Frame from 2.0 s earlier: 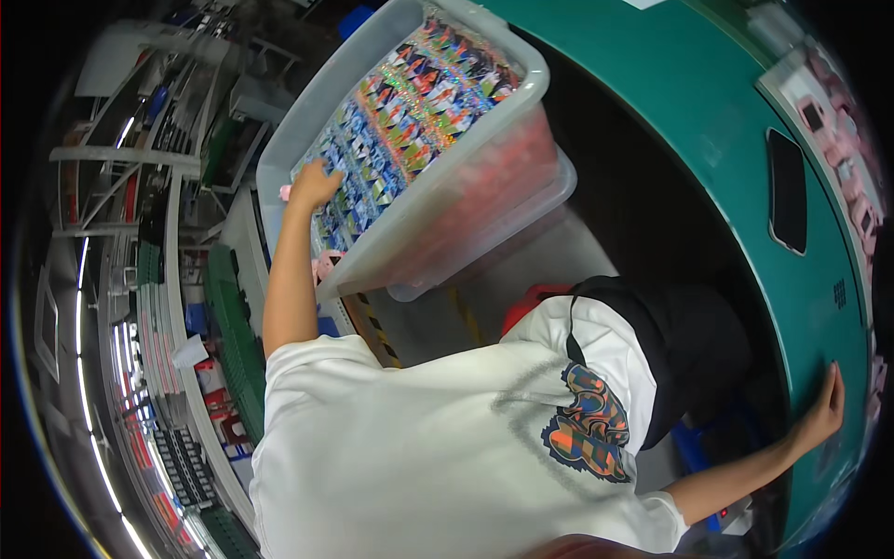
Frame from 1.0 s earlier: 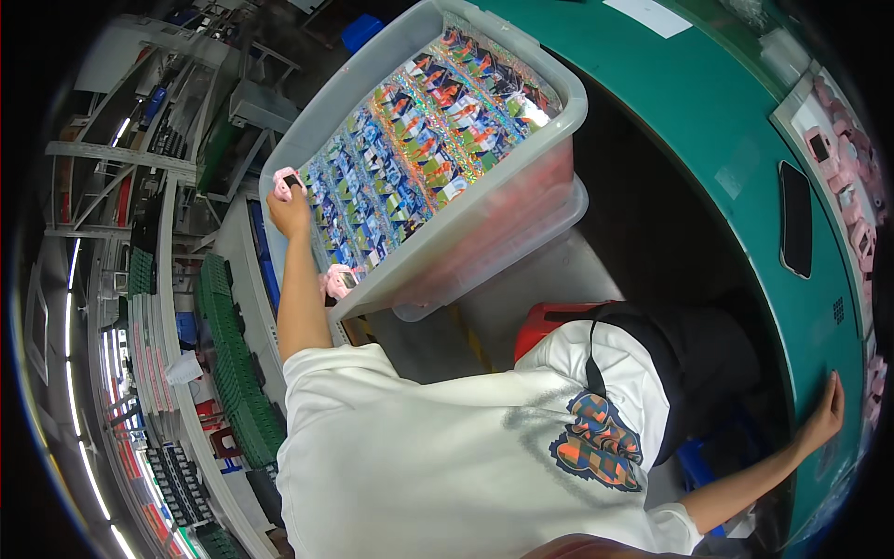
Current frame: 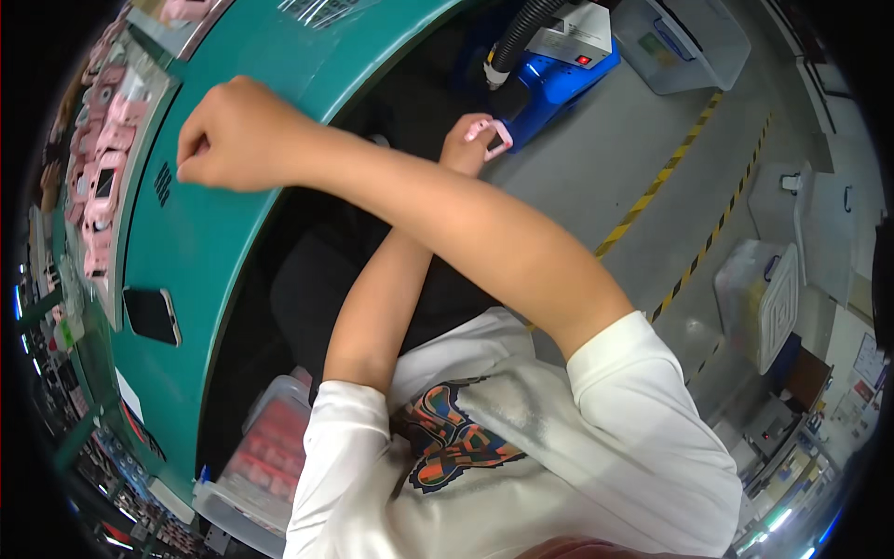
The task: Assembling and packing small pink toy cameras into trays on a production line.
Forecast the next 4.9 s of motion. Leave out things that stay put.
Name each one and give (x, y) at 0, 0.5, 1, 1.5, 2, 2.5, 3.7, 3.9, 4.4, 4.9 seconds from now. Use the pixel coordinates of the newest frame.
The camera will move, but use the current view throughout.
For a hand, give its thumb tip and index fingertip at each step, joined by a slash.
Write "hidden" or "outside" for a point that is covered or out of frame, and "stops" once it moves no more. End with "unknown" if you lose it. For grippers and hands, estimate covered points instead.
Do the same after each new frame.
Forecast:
pink toy camera: (492, 138) (501, 95) (401, 247) (301, 365) (290, 398) (285, 403) hidden hidden hidden hidden
clear sheet of black stickers: (168, 186) (168, 186) (168, 186) (168, 186) (168, 186) (168, 186) (168, 186) (182, 208) (247, 296) (248, 309)
small black sticker: hidden hidden hidden (323, 343) (319, 375) (320, 366) hidden hidden hidden hidden
left hand: (490, 132)/(495, 127) (498, 91)/(502, 83) (403, 244)/(412, 214) (345, 370)/(335, 306) (333, 400)/(334, 332) (328, 377)/(325, 340) (51, 276)/(53, 266) (183, 361)/(197, 357) (254, 310)/(258, 291) (238, 321)/(245, 308)
right hand: (196, 170)/(196, 168) (196, 172)/(194, 178) (195, 195)/(212, 188) (339, 341)/(321, 343) (336, 372)/(317, 377) (343, 367)/(307, 363) (189, 204)/(172, 181) (212, 214)/(187, 200) (271, 300)/(248, 302) (261, 305)/(235, 315)

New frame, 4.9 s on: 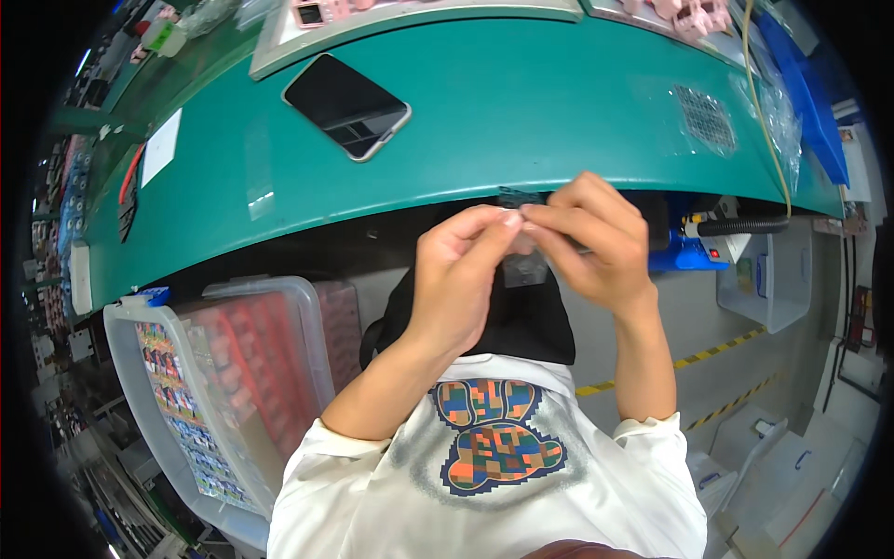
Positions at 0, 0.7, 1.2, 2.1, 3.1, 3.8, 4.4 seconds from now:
pink toy camera: hidden (269, 523) (269, 523) (265, 505) (465, 360) (510, 331) (500, 341)
clear sheet of black stickers: (521, 224) (535, 127) (510, 87) stops
left hand: (504, 222)/(521, 221) (533, 73)/(516, 94) (171, 465)/(170, 460) (282, 497)/(277, 506) (425, 315)/(476, 293) (509, 354)/(544, 304) (495, 364)/(531, 323)
right hand: (532, 233)/(523, 218) (604, 89)/(601, 87) (618, 80)/(614, 77) unknown

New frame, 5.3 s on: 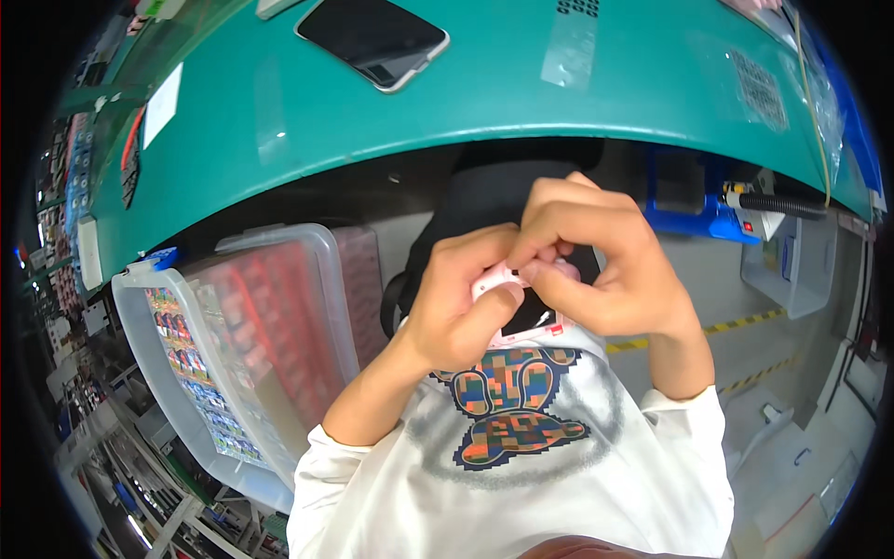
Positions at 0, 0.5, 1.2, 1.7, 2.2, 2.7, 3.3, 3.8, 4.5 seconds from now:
pink toy camera: (517, 300) (527, 332) (525, 371) (521, 380) (530, 388) (544, 388) (397, 266) outside hidden
clear sheet of black stickers: (573, 28) (573, 28) (573, 28) (573, 28) (573, 28) (573, 28) (573, 28) (573, 28) (576, 83)
small black sticker: (515, 273) (527, 299) (543, 340) (547, 347) (551, 354) (555, 361) hidden hidden hidden
left hand: (515, 301)/(550, 272) (504, 326)/(551, 307) (497, 347)/(568, 333) (502, 349)/(560, 349) (524, 356)/(562, 368) (529, 369)/(563, 367) (348, 253)/(410, 197) outside (463, 181)/(460, 195)
right hand: (536, 273)/(530, 271) (561, 298)/(536, 302) (569, 322)/(551, 330) (550, 333)/(549, 342) (551, 341)/(558, 349) (571, 347)/(568, 348) (636, 102)/(627, 71) (594, 75)/(595, 34) (607, 116)/(586, 72)

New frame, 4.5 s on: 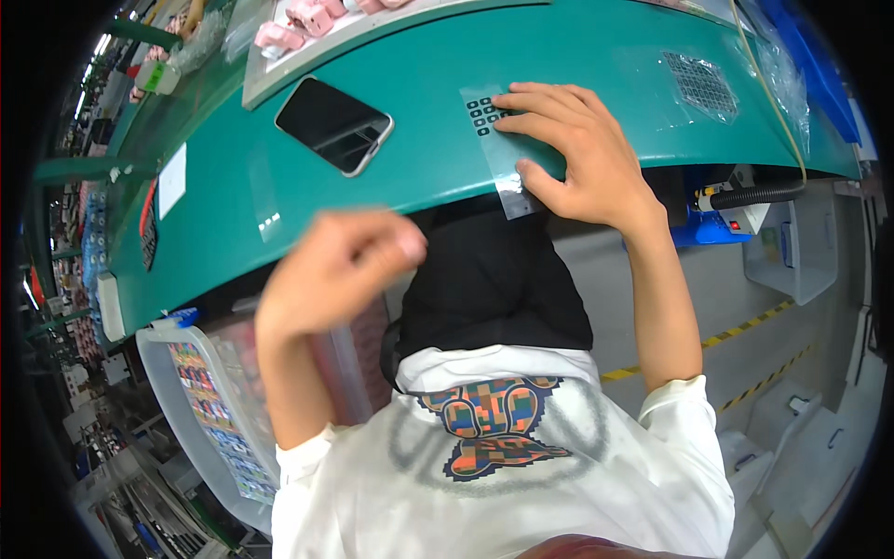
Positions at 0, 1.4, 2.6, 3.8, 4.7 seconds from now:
pink toy camera: hidden hidden (301, 547) (247, 507) (665, 213)
clear sheet of black stickers: (493, 136) (521, 106) (518, 88) stops
small black sticker: hidden (514, 129) hidden hidden (738, 312)
left hand: (409, 245)/(413, 256) (503, 124)/(527, 131) (147, 456)/(147, 447) (257, 504)/(241, 485) (676, 212)/(680, 210)
right hand: (537, 155)/(510, 118) (524, 139)/(515, 128) (571, 73)/(565, 65) (615, 103)/(612, 95) (735, 320)/(739, 314)

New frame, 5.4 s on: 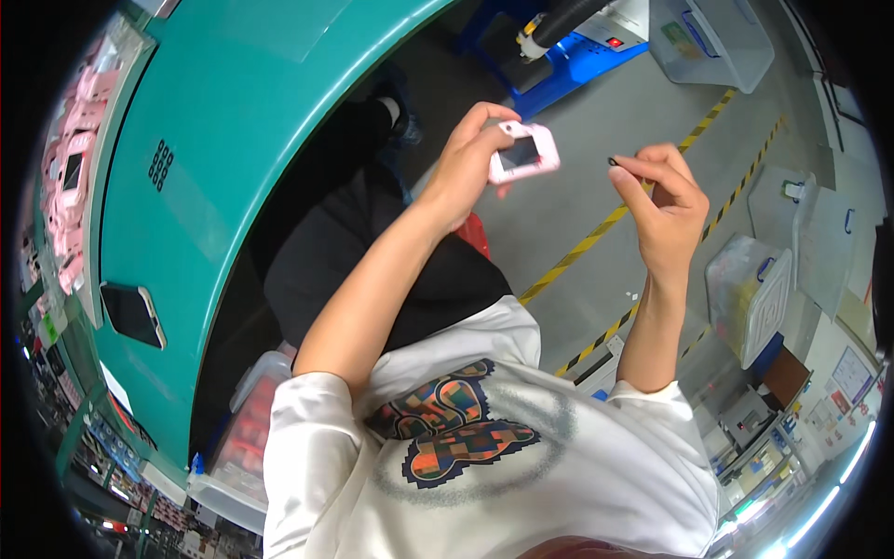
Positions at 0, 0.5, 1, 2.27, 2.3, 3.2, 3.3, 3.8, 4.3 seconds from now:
pink toy camera: (522, 152) (467, 285) (453, 306) (433, 314) (427, 312) (105, 70) hidden hidden hidden
clear sheet of black stickers: (176, 173) (176, 173) (176, 173) (176, 173) (176, 173) (176, 173) (176, 173) (176, 173) (194, 209)
small black sticker: (613, 161) (463, 290) (430, 336) (386, 343) (379, 340) hidden hidden hidden hidden
left hand: (509, 141)/(519, 120) (464, 307)/(465, 256) (437, 346)/(433, 300) (384, 346)/(387, 310) (381, 349)/(381, 312) (226, 436)/(212, 376) (261, 428)/(247, 394) (306, 372)/(297, 359) (341, 337)/(346, 318)
right hand: (613, 174)/(616, 159) (496, 296)/(478, 295) (463, 341)/(444, 348) (431, 359)/(384, 338) (430, 360)/(384, 336) unknown

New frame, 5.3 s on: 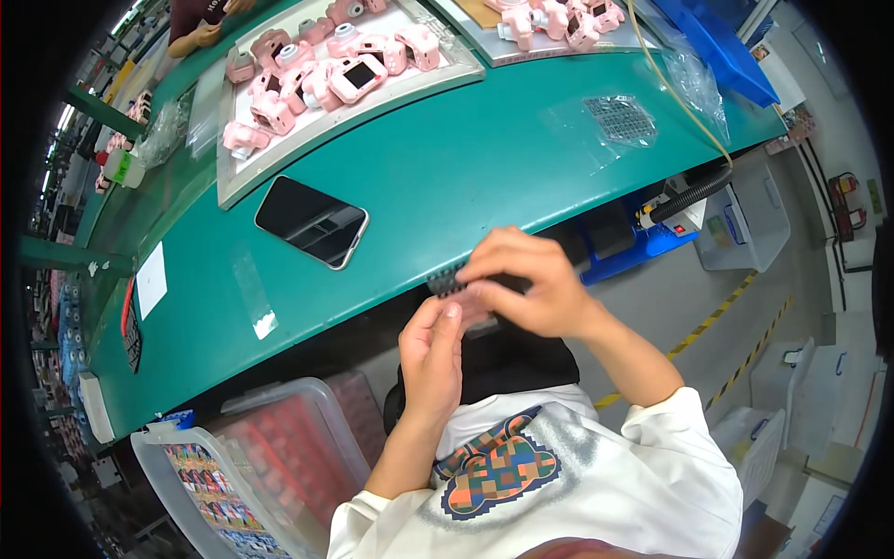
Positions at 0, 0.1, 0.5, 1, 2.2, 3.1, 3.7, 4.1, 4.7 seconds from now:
clear sheet of black stickers: (455, 289) (459, 265) (478, 147) (478, 147) (478, 147) (478, 147) (478, 147) (478, 147) hidden
bunch of pink toy cameras: (550, 21) (550, 21) (550, 21) (561, 9) (557, 8) outside outside stops
left hand: (456, 309)/(473, 291) (455, 306)/(469, 286) (449, 313)/(435, 282) (476, 262)/(466, 240) (512, 50)/(498, 28) (522, 53)/(511, 33) stops
right hand: (480, 298)/(463, 279) (478, 258)/(466, 241) (512, 83)/(536, 40) (511, 25)/outside (530, 18)/outside outside (491, 8)/outside outside outside

